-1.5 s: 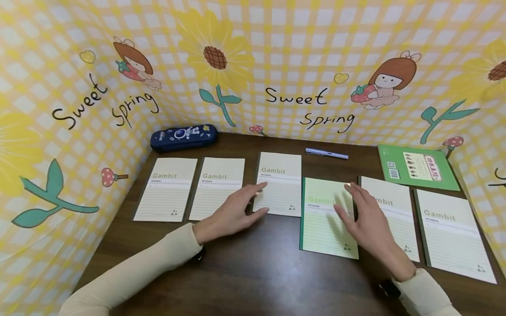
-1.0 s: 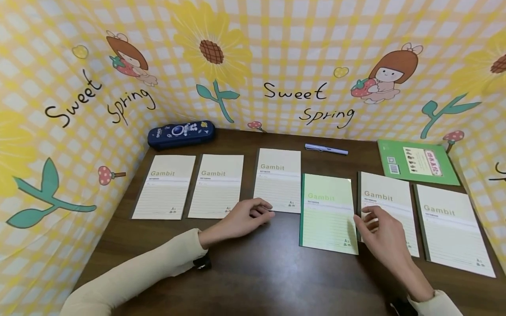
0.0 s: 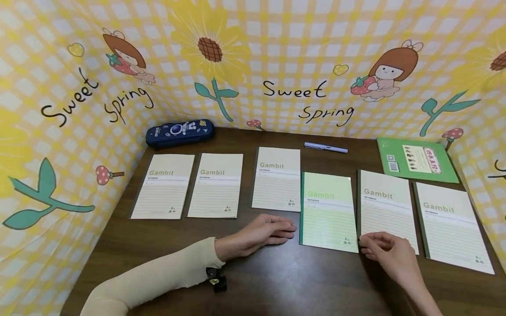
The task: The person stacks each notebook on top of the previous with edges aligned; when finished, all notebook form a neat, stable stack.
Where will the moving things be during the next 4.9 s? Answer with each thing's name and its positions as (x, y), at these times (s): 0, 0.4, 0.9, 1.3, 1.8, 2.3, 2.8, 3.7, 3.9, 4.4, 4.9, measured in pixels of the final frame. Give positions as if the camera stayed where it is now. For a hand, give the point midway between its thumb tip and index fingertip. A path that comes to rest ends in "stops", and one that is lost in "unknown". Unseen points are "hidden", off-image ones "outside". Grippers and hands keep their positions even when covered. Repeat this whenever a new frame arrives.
light green Gambit notebook: (328, 212) (328, 212) (328, 212) (329, 212) (330, 213) (330, 211) (327, 210) (302, 192) (296, 187) (283, 182) (279, 179)
left hand: (283, 223) (286, 225) (285, 223) (292, 223) (294, 225) (294, 225) (291, 223) (266, 209) (261, 205) (249, 199) (244, 195)
right hand: (350, 235) (348, 238) (347, 242) (346, 241) (346, 240) (343, 238) (340, 237) (318, 212) (313, 206) (300, 199) (294, 197)

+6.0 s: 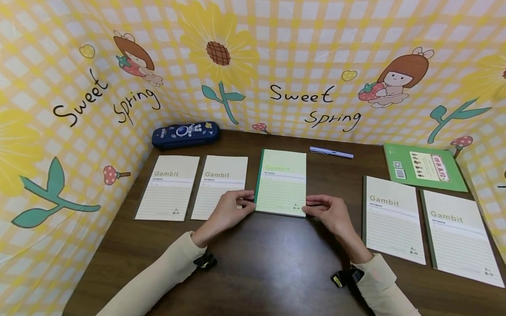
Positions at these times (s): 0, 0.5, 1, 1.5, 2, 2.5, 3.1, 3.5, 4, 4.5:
cream Gambit notebook: (221, 187) (221, 187) (221, 187) (221, 187) (221, 187) (221, 187) (221, 189) (225, 194) (227, 197) (227, 198)
left hand: (247, 198) (247, 199) (247, 198) (240, 196) (221, 199) (207, 210) (211, 218) (218, 225) (219, 227) (197, 210)
right hand: (295, 203) (295, 202) (297, 200) (286, 201) (257, 212) (225, 227) (228, 234) (235, 238) (238, 239) (248, 223)

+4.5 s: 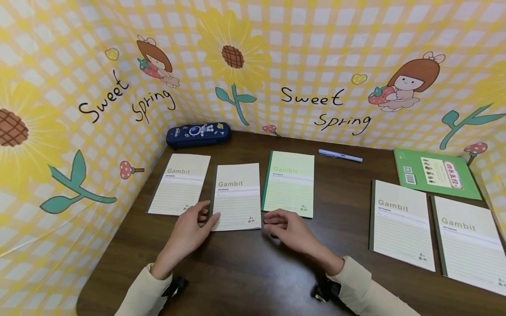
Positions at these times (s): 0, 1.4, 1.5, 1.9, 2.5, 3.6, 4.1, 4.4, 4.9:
cream Gambit notebook: (236, 196) (233, 200) (232, 199) (236, 195) (254, 189) (288, 182) stops
left hand: (207, 207) (198, 215) (198, 215) (202, 210) (220, 205) (253, 196) (256, 195) stops
right hand: (256, 221) (248, 222) (248, 221) (251, 219) (268, 215) (299, 207) stops

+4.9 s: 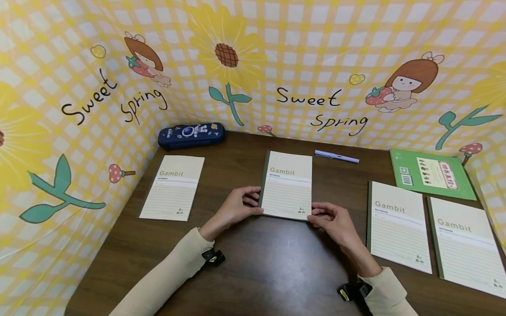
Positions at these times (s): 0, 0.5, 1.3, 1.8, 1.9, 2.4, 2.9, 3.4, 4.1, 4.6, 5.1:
cream Gambit notebook: (172, 187) (172, 187) (172, 187) (172, 187) (172, 187) (172, 187) (172, 187) (172, 187) (178, 186) (192, 185) (208, 183)
left hand: (254, 198) (253, 199) (253, 198) (247, 195) (242, 194) (207, 196) (170, 201) (163, 206) (170, 210) (184, 215) (202, 222)
right hand: (300, 210) (300, 209) (299, 204) (284, 200) (277, 200) (241, 216) (208, 225) (183, 226) unknown

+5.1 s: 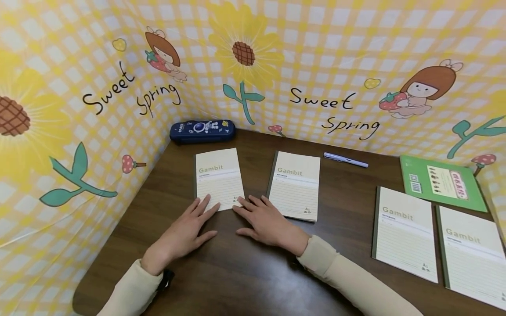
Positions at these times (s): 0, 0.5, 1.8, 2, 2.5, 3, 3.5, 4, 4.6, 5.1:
cream Gambit notebook: (218, 179) (222, 180) (222, 185) (221, 185) (226, 186) (244, 183) (267, 182) (285, 182) (296, 185) (294, 185)
left hand: (210, 217) (215, 211) (188, 197) (189, 200) (194, 200) (210, 195) (232, 191) (249, 189) (261, 192) (260, 191)
right hand: (227, 218) (230, 213) (237, 191) (239, 191) (243, 194) (259, 195) (280, 198) (297, 200) (308, 201) (307, 201)

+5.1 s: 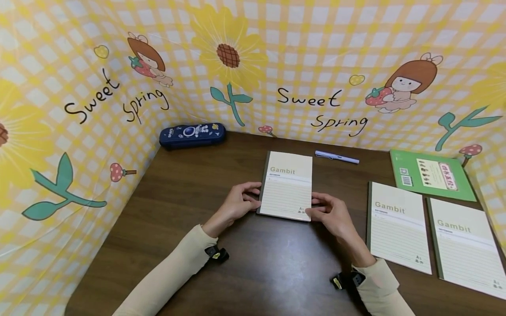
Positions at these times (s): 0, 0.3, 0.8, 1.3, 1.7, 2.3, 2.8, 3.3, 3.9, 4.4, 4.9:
cream Gambit notebook: (398, 226) (398, 226) (398, 226) (398, 226) (398, 226) (398, 226) (398, 226) (398, 226) (397, 222) (379, 219) (364, 214)
left hand: (253, 193) (253, 193) (253, 193) (254, 189) (263, 189) (303, 214) (337, 242) (359, 261) (357, 262) (340, 262) (328, 257)
right hand: (299, 201) (299, 200) (299, 201) (301, 200) (313, 204) (341, 217) (372, 234) (394, 254) (391, 258) (373, 256) (359, 250)

